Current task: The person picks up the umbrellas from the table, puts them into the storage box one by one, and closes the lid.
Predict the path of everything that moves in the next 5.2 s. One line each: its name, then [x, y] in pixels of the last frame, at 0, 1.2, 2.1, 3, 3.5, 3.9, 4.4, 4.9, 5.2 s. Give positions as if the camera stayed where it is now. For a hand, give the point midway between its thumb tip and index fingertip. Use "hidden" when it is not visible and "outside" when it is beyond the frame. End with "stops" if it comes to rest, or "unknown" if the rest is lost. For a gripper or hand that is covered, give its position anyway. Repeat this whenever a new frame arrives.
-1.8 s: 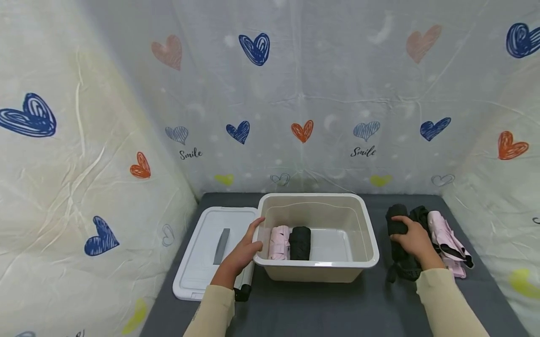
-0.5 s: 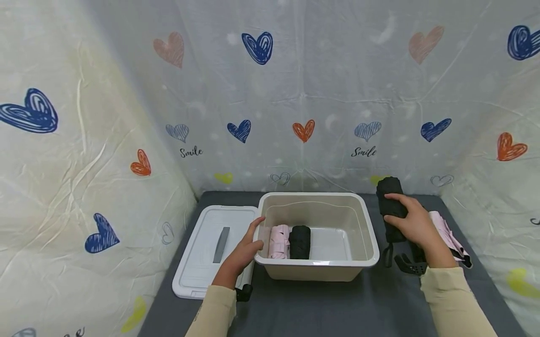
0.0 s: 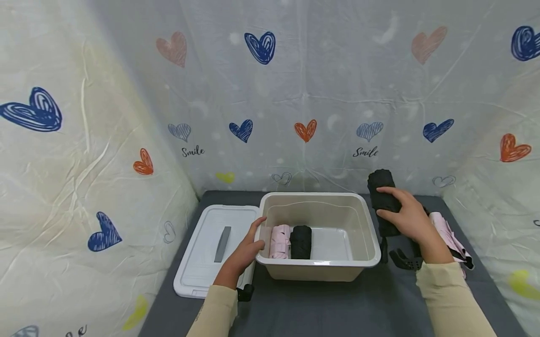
black folded umbrella: [385, 202] [352, 197] [338, 206] [327, 219] [324, 223] [322, 226] [318, 230] [318, 234] [317, 235]
right hand: [359, 198] [328, 195] [314, 203] [305, 215] [303, 220] [300, 223] [298, 226] stops

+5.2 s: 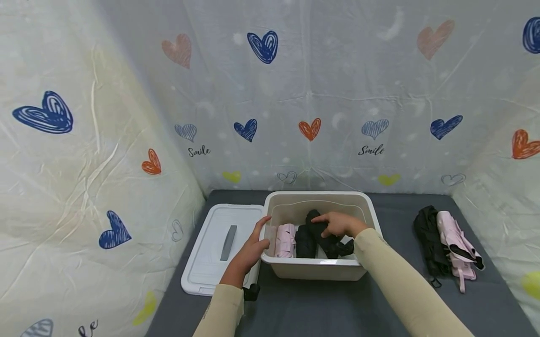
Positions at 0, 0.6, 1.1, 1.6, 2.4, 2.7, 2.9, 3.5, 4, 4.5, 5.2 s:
right hand: [300, 227] [304, 226] [305, 224] [304, 222] [311, 219] [316, 218] [320, 217] [332, 216] [347, 214] [359, 214] [377, 212]

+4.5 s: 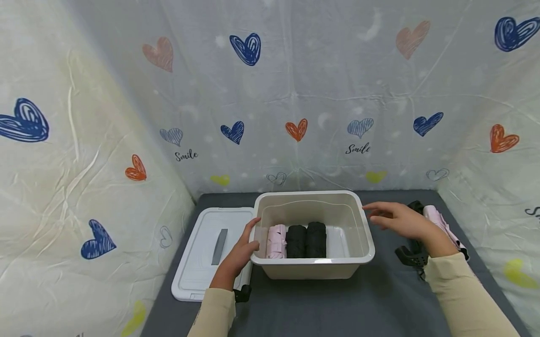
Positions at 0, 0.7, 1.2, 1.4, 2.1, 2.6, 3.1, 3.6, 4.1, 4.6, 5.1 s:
pink umbrella with black lining: [440, 224] [440, 224] [440, 224] [440, 224] [440, 224] [440, 224] [434, 228] [434, 228] [433, 229] [434, 233] [429, 230]
right hand: [347, 212] [365, 210] [376, 209] [379, 209] [395, 207] [405, 213] [409, 219] [408, 223] [407, 225] [409, 225] [406, 216]

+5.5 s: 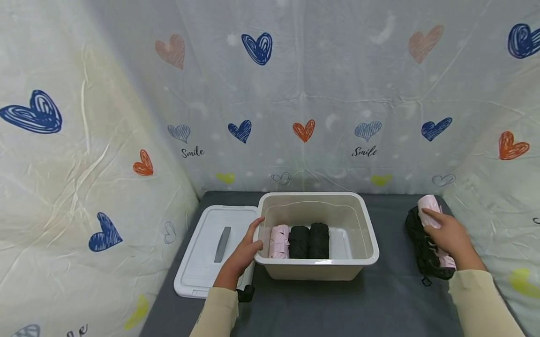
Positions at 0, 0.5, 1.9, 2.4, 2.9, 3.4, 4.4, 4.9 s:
pink umbrella with black lining: [436, 228] [427, 222] [392, 206] [378, 202] [365, 199] [353, 194] [341, 218] [339, 222]
right hand: [404, 215] [395, 210] [369, 197] [356, 194] [344, 191] [332, 188] [316, 210] [313, 215]

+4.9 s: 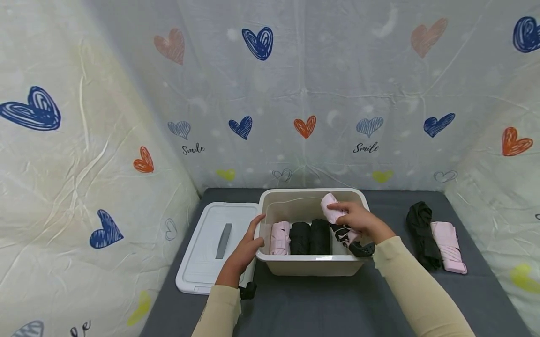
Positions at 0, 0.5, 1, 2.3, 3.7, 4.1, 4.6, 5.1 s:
pink umbrella with black lining: [340, 219] [339, 223] [338, 227] [340, 238] stops
right hand: [315, 212] [313, 216] [314, 216] [320, 210] [355, 206] [367, 208] [379, 212] [388, 217]

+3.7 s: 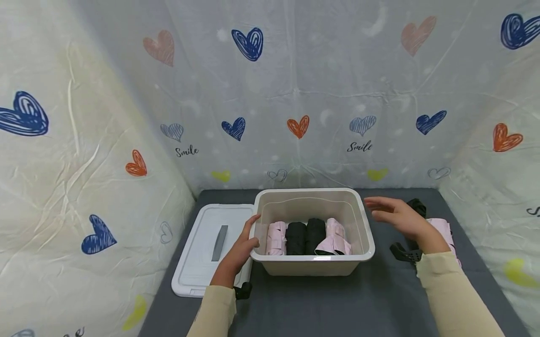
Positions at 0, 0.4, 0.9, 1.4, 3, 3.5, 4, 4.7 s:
right hand: [349, 205] [361, 207] [373, 210] [382, 215] [413, 239] unknown

